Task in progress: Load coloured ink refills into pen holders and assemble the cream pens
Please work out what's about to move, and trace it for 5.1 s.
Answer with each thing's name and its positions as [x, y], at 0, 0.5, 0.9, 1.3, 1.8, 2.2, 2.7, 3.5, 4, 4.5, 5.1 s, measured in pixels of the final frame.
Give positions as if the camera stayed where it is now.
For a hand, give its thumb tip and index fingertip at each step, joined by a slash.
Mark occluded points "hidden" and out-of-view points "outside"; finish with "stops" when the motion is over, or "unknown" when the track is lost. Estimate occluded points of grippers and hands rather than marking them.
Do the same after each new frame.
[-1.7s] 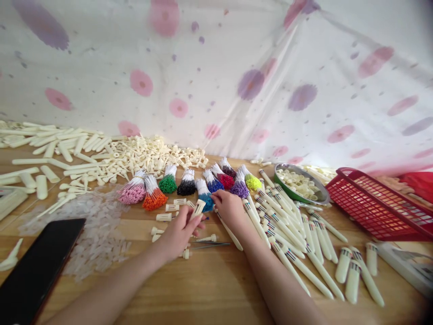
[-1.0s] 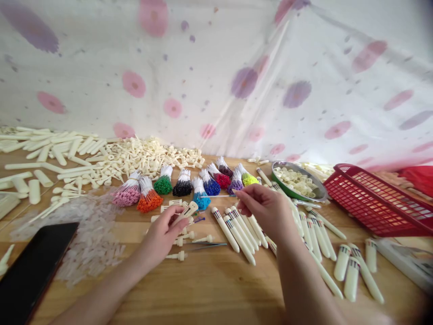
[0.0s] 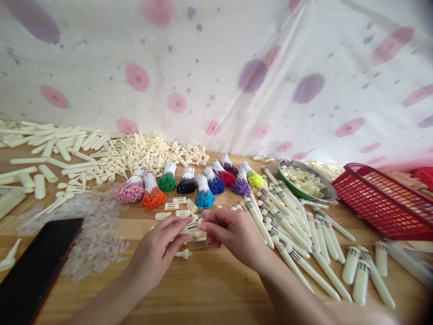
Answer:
cream slotted pen holder: [191, 228] [191, 226] [189, 226] [180, 228] [176, 240] [179, 244] [181, 251] [182, 250] [179, 253] [178, 257] [166, 232]
light blue ink refill: [197, 223] [196, 225] [195, 225] [186, 226] [180, 238] hidden hidden hidden hidden hidden hidden
teal metal tweezers: [204, 247] [204, 247] [204, 247] [204, 247] [223, 233] [220, 228] [210, 237] [206, 244] [204, 248] [204, 257] [208, 247]
left hand: [183, 233]/[193, 219] [183, 231]/[193, 219] [183, 232]/[192, 219] [173, 234]/[179, 218] [172, 246]/[173, 238] [176, 248]/[176, 247] [176, 254]/[180, 255] [177, 256]/[179, 247] [172, 258]/[174, 249] [174, 261]/[175, 252] [166, 238]/[163, 231]
right hand: [201, 223]/[206, 234] [209, 227]/[197, 228] [211, 223]/[204, 222] [223, 248]/[221, 241] [229, 233]/[225, 236] [221, 230]/[214, 222] [213, 240]/[209, 235] [210, 244]/[207, 243] [214, 246]/[211, 243] [213, 255]/[210, 251] [214, 246]/[213, 244]

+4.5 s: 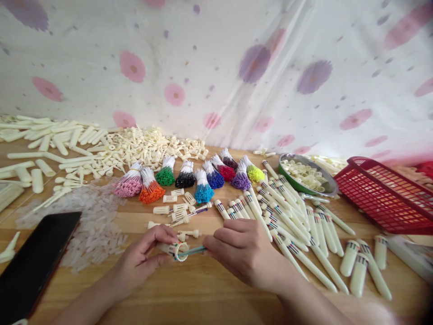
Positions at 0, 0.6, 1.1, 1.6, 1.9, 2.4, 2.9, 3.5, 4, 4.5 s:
cream slotted pen holder: [175, 250] [163, 226] [163, 224] [164, 227] [164, 227] [167, 227] [167, 227] [167, 229] [166, 224] [172, 234]
teal metal tweezers: [196, 251] [204, 240] [214, 238] stops
dark blue ink refill: hidden hidden hidden hidden hidden hidden hidden [215, 186] [202, 213] [199, 231]
left hand: [170, 254]/[172, 245] [163, 232]/[161, 225] [163, 231]/[162, 224] [161, 233]/[162, 227] [161, 233]/[162, 227] [163, 234]/[164, 228] [162, 235]/[162, 228] [162, 235]/[162, 229] [157, 232]/[165, 220] [159, 239]/[173, 226]
right hand: [209, 248]/[206, 245] [212, 239]/[210, 238] [214, 179]/[217, 172] [216, 171]/[220, 170] [216, 174]/[220, 171] unknown

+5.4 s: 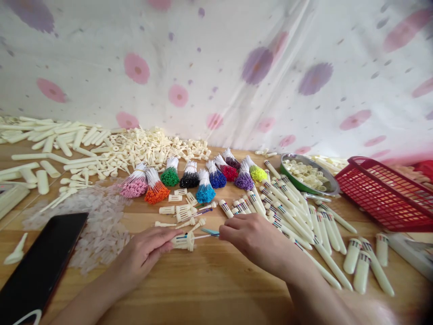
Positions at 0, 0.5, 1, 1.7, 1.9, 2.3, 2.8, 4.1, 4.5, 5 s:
teal metal tweezers: [212, 232] [212, 232] [217, 227] [222, 222] [218, 227] [207, 237] [206, 236] [202, 251] [204, 251] [206, 248]
dark blue ink refill: [205, 237] [201, 238] [195, 244] [188, 251] [190, 243] [189, 238] hidden hidden hidden hidden
left hand: [169, 243]/[183, 232] [169, 242]/[183, 230] [174, 248]/[186, 235] [173, 249]/[179, 239] [172, 247]/[180, 235] [171, 244]/[181, 231] [172, 246]/[183, 233] [169, 243]/[176, 239] [172, 245]/[179, 240] [174, 250]/[188, 239]
right hand: [227, 233]/[231, 244] [219, 238]/[221, 246] [197, 250]/[206, 244] [225, 222]/[221, 222] [225, 227]/[216, 221] [216, 237]/[211, 233] [214, 238]/[209, 236] [215, 251]/[208, 254] [216, 247]/[209, 255] [218, 245]/[213, 255]

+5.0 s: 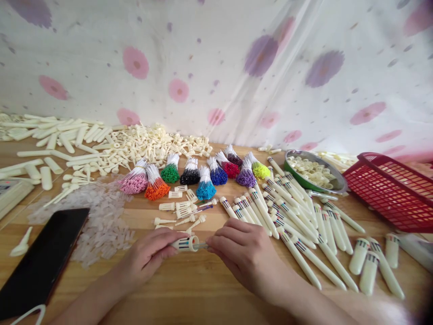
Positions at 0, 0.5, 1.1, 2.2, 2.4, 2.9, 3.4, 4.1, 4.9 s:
cream slotted pen holder: [186, 244] [187, 250] [188, 264] [190, 251] [189, 254] [190, 256] [186, 251] [182, 245] [190, 244]
teal metal tweezers: [204, 246] [204, 251] [207, 264] [207, 253] [207, 255] [206, 261] [218, 245] hidden hidden
left hand: [173, 246]/[187, 235] [176, 253]/[190, 241] [177, 261]/[192, 251] [180, 255]/[191, 243] [178, 256]/[190, 245] [179, 255]/[191, 245] [178, 253]/[186, 243] [178, 250]/[183, 238] [190, 252]/[191, 239]
right hand: [217, 243]/[211, 253] [214, 246]/[209, 255] [224, 267]/[213, 263] [223, 259]/[216, 256] [224, 259]/[217, 255] [223, 266]/[212, 259] [225, 242]/[220, 243] [204, 266]/[198, 261] [205, 244]/[207, 239]

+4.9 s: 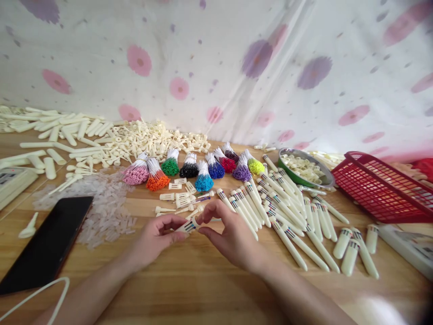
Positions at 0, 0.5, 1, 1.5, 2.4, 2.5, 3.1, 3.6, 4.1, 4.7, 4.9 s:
cream slotted pen holder: [189, 227] [188, 223] [182, 216] [179, 207] [175, 211] [175, 213] [181, 220] [183, 223] [181, 221] [177, 230] [179, 230]
red ink refill: hidden hidden hidden hidden [212, 200] [215, 199] [208, 213] [197, 220] [192, 218] [178, 235] [182, 234]
left hand: [189, 234]/[190, 224] [187, 230]/[189, 221] [180, 221]/[180, 211] [178, 216]/[176, 206] [173, 220]/[175, 206] [174, 222]/[177, 208] [174, 225]/[180, 215] [177, 228]/[184, 217] [177, 226]/[182, 216] [174, 226]/[175, 224] [172, 224]/[175, 223]
right hand: [203, 226]/[204, 220] [199, 230]/[199, 217] [200, 224]/[191, 219] [223, 157]/[227, 156] [230, 200]/[239, 211] [232, 200]/[238, 209] [223, 209]/[230, 218] [202, 220]/[209, 226] [201, 210]/[199, 223] [216, 219]/[217, 215] [220, 212]/[220, 215]

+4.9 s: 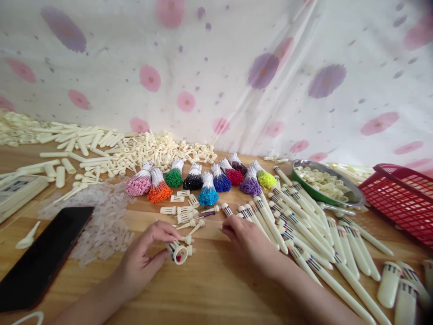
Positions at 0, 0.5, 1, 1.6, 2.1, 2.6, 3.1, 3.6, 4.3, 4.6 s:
cream slotted pen holder: [177, 252] [177, 245] [180, 245] [182, 245] [187, 246] [193, 254] [187, 257] [187, 253] [173, 236] [171, 233]
teal metal tweezers: [223, 230] [208, 257] [208, 254] [207, 253] [211, 252] [216, 254] [208, 261] [215, 247] [220, 245] [220, 245]
red ink refill: [179, 257] [184, 248] [187, 247] [189, 247] hidden hidden hidden hidden hidden hidden
left hand: [169, 244]/[172, 243] [163, 240]/[168, 242] [166, 239]/[172, 243] [167, 240]/[173, 243] [180, 249]/[186, 236] [184, 261]/[193, 244] [177, 252]/[186, 250] [176, 248]/[183, 246] [172, 237]/[169, 233] [173, 238]/[167, 233]
right hand: [226, 231]/[225, 236] [213, 258]/[208, 265] [210, 256]/[209, 262] [211, 254]/[213, 263] [216, 251]/[220, 263] [226, 256]/[217, 256] [228, 269]/[220, 279] [228, 249]/[225, 257] [246, 164]/[248, 165] [239, 166]/[242, 166]

